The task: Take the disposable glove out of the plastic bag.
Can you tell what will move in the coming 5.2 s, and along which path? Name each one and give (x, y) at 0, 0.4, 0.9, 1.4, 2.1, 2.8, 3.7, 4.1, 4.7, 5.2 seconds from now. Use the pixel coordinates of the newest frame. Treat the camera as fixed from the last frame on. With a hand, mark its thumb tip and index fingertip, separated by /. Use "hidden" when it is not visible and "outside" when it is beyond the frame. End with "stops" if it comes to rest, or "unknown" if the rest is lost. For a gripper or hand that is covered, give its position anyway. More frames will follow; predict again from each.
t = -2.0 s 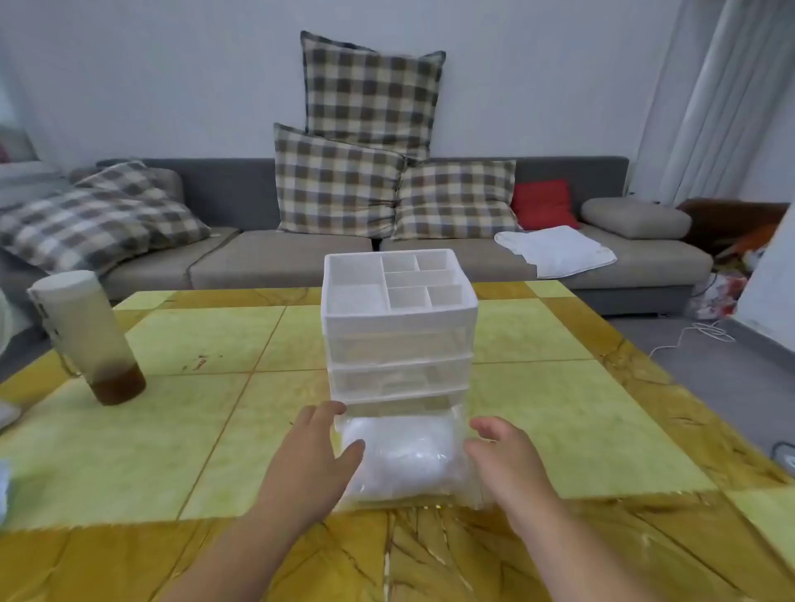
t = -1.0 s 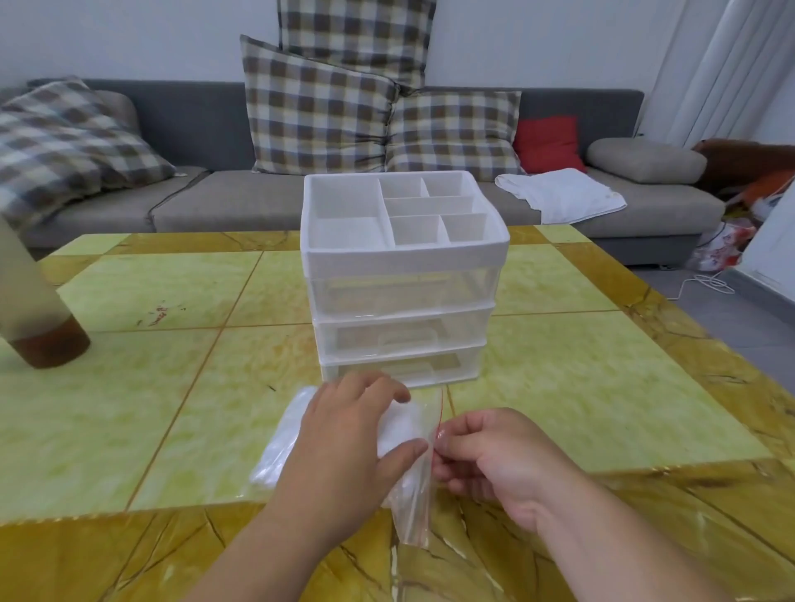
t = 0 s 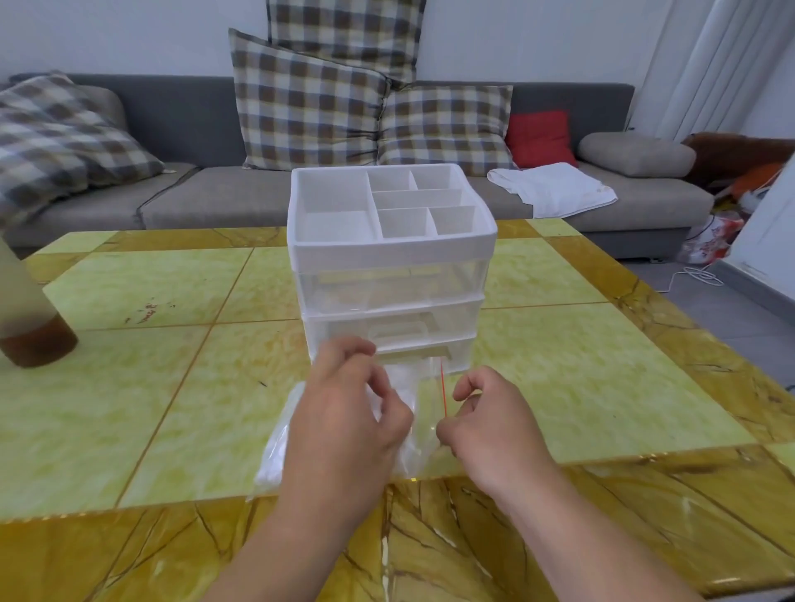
clear zip bag of gloves: (350, 434) (349, 439) (349, 435) (346, 437) (339, 434) (281, 437) (262, 434) stops
large bundle of disposable gloves: hidden hidden (393, 435) (408, 442) (411, 434) (453, 403) (511, 442) (512, 412) (516, 404) (539, 423)
small wad of disposable gloves: hidden hidden hidden hidden hidden hidden (609, 430) (625, 422) (648, 363) (648, 363)
left hand: (394, 395)/(392, 403) (402, 393)/(402, 404) (394, 477)/(394, 366) (416, 493)/(401, 363) (412, 470)/(389, 356) (327, 447)/(316, 365) (506, 456)/(486, 402) (520, 426)/(486, 389) (505, 398)/(504, 403) (490, 374)/(520, 407)
right hand: (442, 430)/(449, 402) (413, 396)/(421, 433) (422, 461)/(399, 414) (417, 445)/(419, 437) (417, 428)/(419, 383) (475, 399)/(474, 379) (568, 411)/(568, 398) (624, 416)/(609, 375) (578, 394)/(563, 387) (551, 413)/(564, 392)

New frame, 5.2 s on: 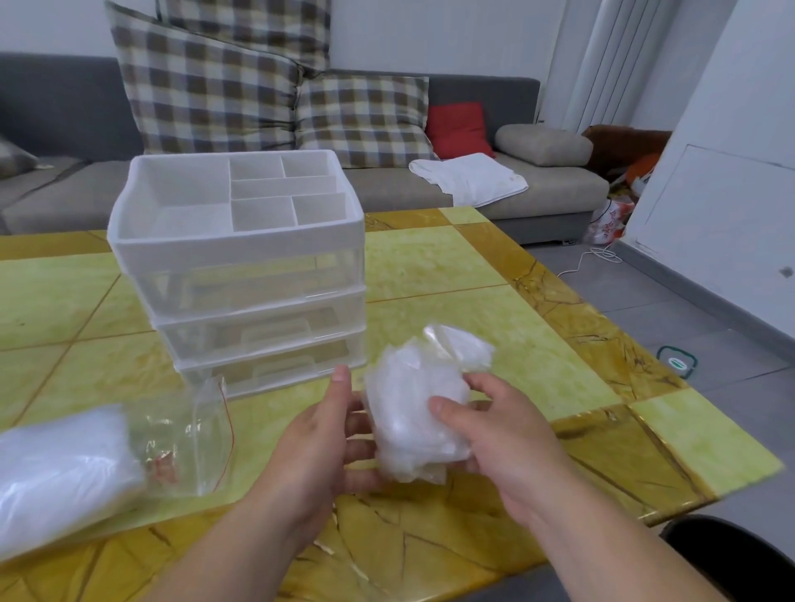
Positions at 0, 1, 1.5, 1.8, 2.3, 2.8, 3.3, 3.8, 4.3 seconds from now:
large bundle of disposable gloves: (416, 412) (400, 391) (416, 396) (421, 394) (426, 392) (428, 400) (430, 417) (445, 443) (431, 458)
left hand: (358, 368)/(397, 399) (359, 384)/(380, 377) (374, 400)/(372, 367) (419, 427)/(410, 409) (379, 395)/(406, 400) (406, 409)/(410, 382) (408, 439)/(389, 410) (401, 440)/(425, 421) (392, 437)/(410, 411)
right hand: (426, 401)/(441, 378) (448, 392)/(464, 342) (443, 382)/(434, 380) (449, 383)/(439, 374) (438, 378)/(434, 355) (430, 403)/(428, 373) (456, 366)/(428, 375) (441, 394)/(429, 370) (440, 374)/(440, 420)

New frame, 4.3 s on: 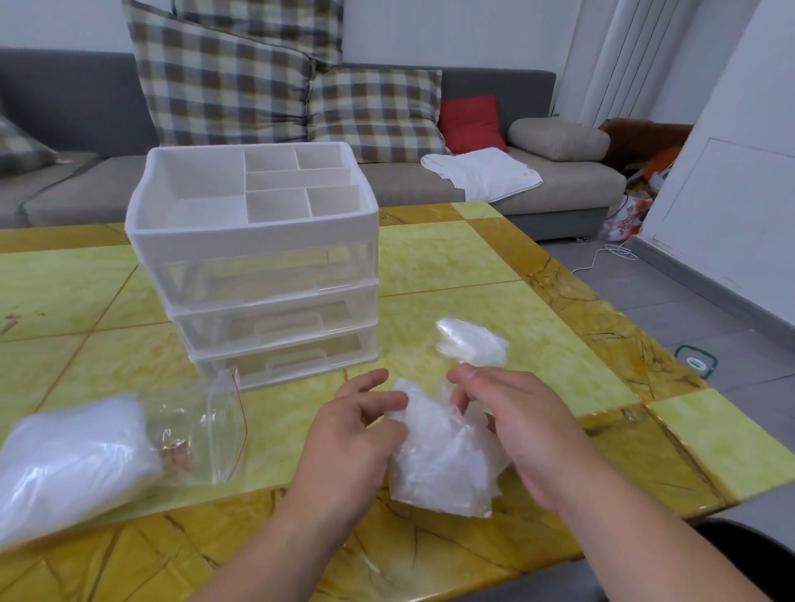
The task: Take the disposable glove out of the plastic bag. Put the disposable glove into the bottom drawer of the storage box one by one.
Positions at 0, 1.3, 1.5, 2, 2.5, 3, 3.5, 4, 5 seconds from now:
large bundle of disposable gloves: (445, 453) (441, 447) (441, 454) (449, 447) (445, 476) (450, 455) (467, 441) (466, 441) (476, 450)
left hand: (405, 431)/(423, 405) (394, 459)/(410, 430) (379, 450)/(404, 422) (387, 434)/(388, 402) (387, 440)/(376, 417) (360, 362)/(354, 353) (376, 409)/(353, 364) (446, 472)/(447, 426) (412, 459)/(409, 377)
right hand: (454, 369)/(453, 415) (463, 384)/(437, 383) (477, 388)/(458, 391) (493, 409)/(475, 379) (485, 397)/(472, 349) (454, 413)/(462, 382) (543, 397)/(538, 372) (444, 447)/(424, 411) (550, 383)/(512, 363)

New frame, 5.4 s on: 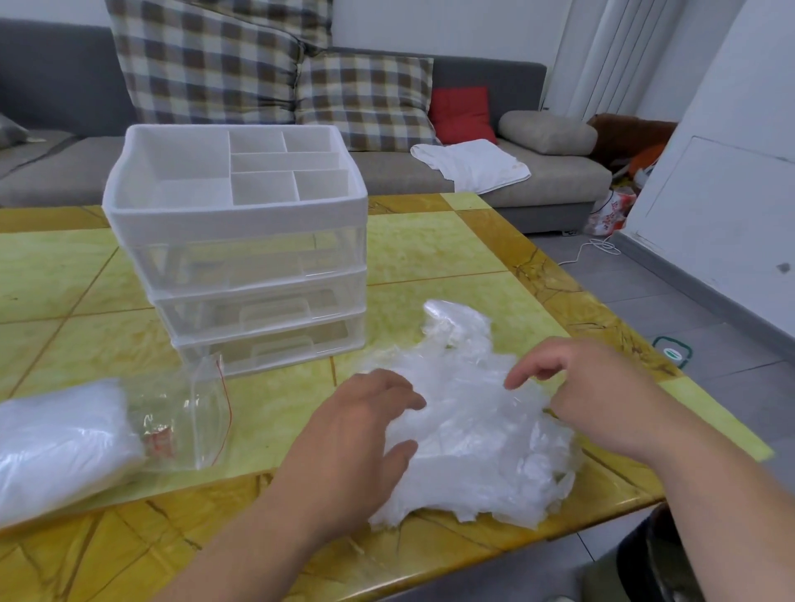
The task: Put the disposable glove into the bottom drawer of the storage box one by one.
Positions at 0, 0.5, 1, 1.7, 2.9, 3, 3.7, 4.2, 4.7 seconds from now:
large bundle of disposable gloves: (470, 437) (460, 427) (430, 447) stops
clear disposable glove: hidden (615, 387) (428, 351) (375, 361) (337, 416) (329, 430) (369, 434) (366, 426) (257, 411)
left hand: (420, 435)/(435, 391) (444, 471)/(461, 434) (424, 396)/(392, 330) (283, 344)/(299, 359) (302, 341)/(321, 367) (313, 347)/(330, 378) (322, 347)/(343, 376) (348, 350)/(350, 384) (204, 341)/(225, 367)
right hand: (567, 396)/(506, 393) (625, 378)/(607, 382) (454, 366)/(463, 394) (439, 309)/(461, 345) (429, 400)/(414, 357) (443, 385)/(409, 335) (435, 341)/(417, 366) (431, 330)/(407, 356) (422, 423)/(413, 425)

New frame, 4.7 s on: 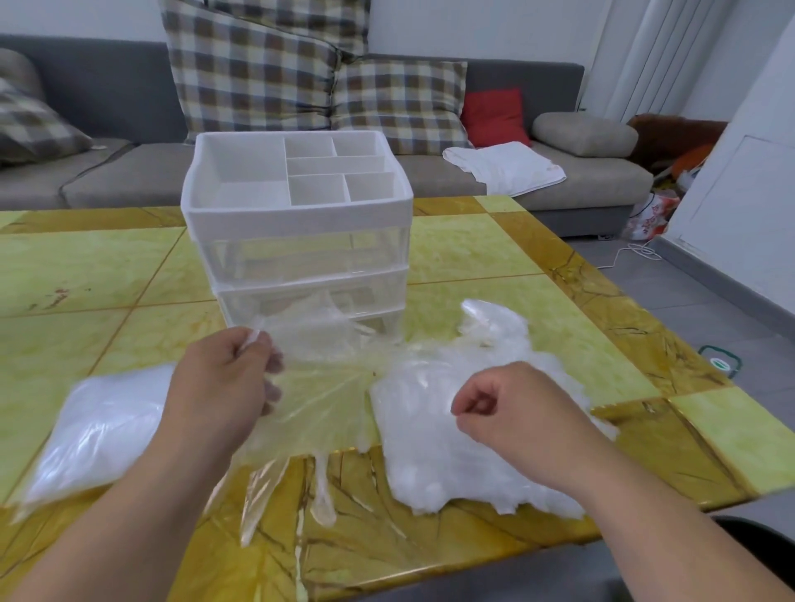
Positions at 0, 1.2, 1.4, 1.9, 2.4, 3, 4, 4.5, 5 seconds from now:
clear disposable glove: (308, 397) (313, 453) (308, 447) (343, 417) (348, 473) (325, 466) (333, 441) (351, 439) (360, 447)
clear disposable glove: hidden hidden (454, 396) (487, 429) (415, 438) (399, 423) (402, 422) (369, 433) (385, 440)
left hand: (262, 330)/(280, 355) (300, 391)/(303, 416) (288, 381)/(292, 403) (340, 356)/(352, 375) (407, 346)/(429, 382) (358, 364)/(383, 383) (344, 343)/(352, 343) (358, 356)/(373, 357) (360, 365)/(391, 387)
right hand: (463, 417)/(454, 418) (426, 399)/(404, 398) (441, 371)/(436, 380) (431, 361)/(436, 369) (395, 350)/(412, 350) (446, 325)/(448, 317) (467, 390)/(436, 349) (430, 336)/(422, 349) (423, 338)/(414, 339)

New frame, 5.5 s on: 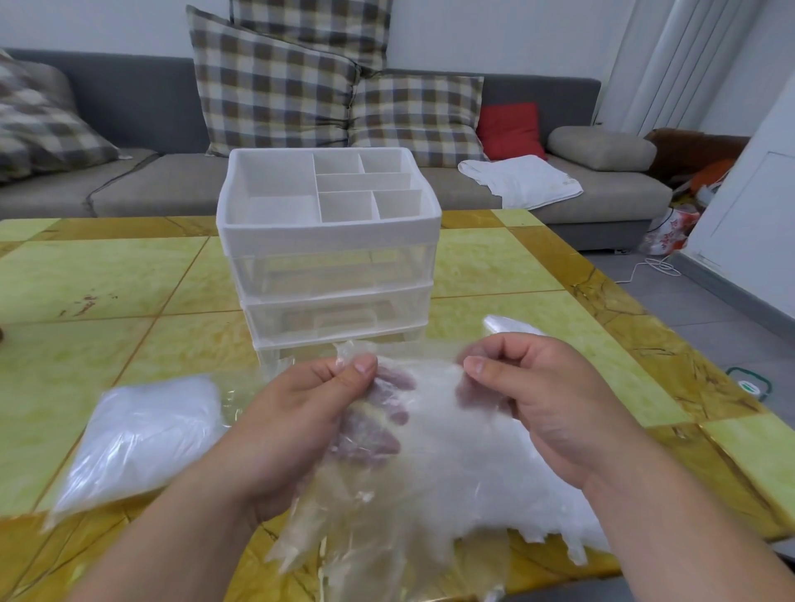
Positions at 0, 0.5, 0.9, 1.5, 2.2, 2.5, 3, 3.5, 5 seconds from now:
clear disposable glove: (397, 459) (398, 463) (392, 461) (382, 445) (288, 448) (294, 451) (294, 446) (279, 419) (434, 511)
clear disposable glove: (420, 459) (417, 461) (411, 459) (399, 445) (300, 448) (306, 451) (306, 445) (292, 419) (437, 511)
clear disposable glove: hidden hidden hidden hidden hidden hidden hidden (520, 424) (460, 413)
left hand: (376, 363)/(413, 387) (407, 404)/(403, 412) (390, 399)/(397, 406) (357, 370)/(378, 394) (247, 370)/(258, 399) (259, 375)/(272, 407) (262, 370)/(272, 404) (240, 338)/(262, 356) (451, 397)/(443, 404)
right hand: (466, 366)/(460, 369) (479, 347)/(455, 362) (463, 371)/(459, 370) (455, 388)/(453, 376) (453, 385)/(445, 354) (459, 381)/(421, 333) (438, 373)/(424, 379) (489, 323)/(481, 314) (467, 338)/(455, 325)

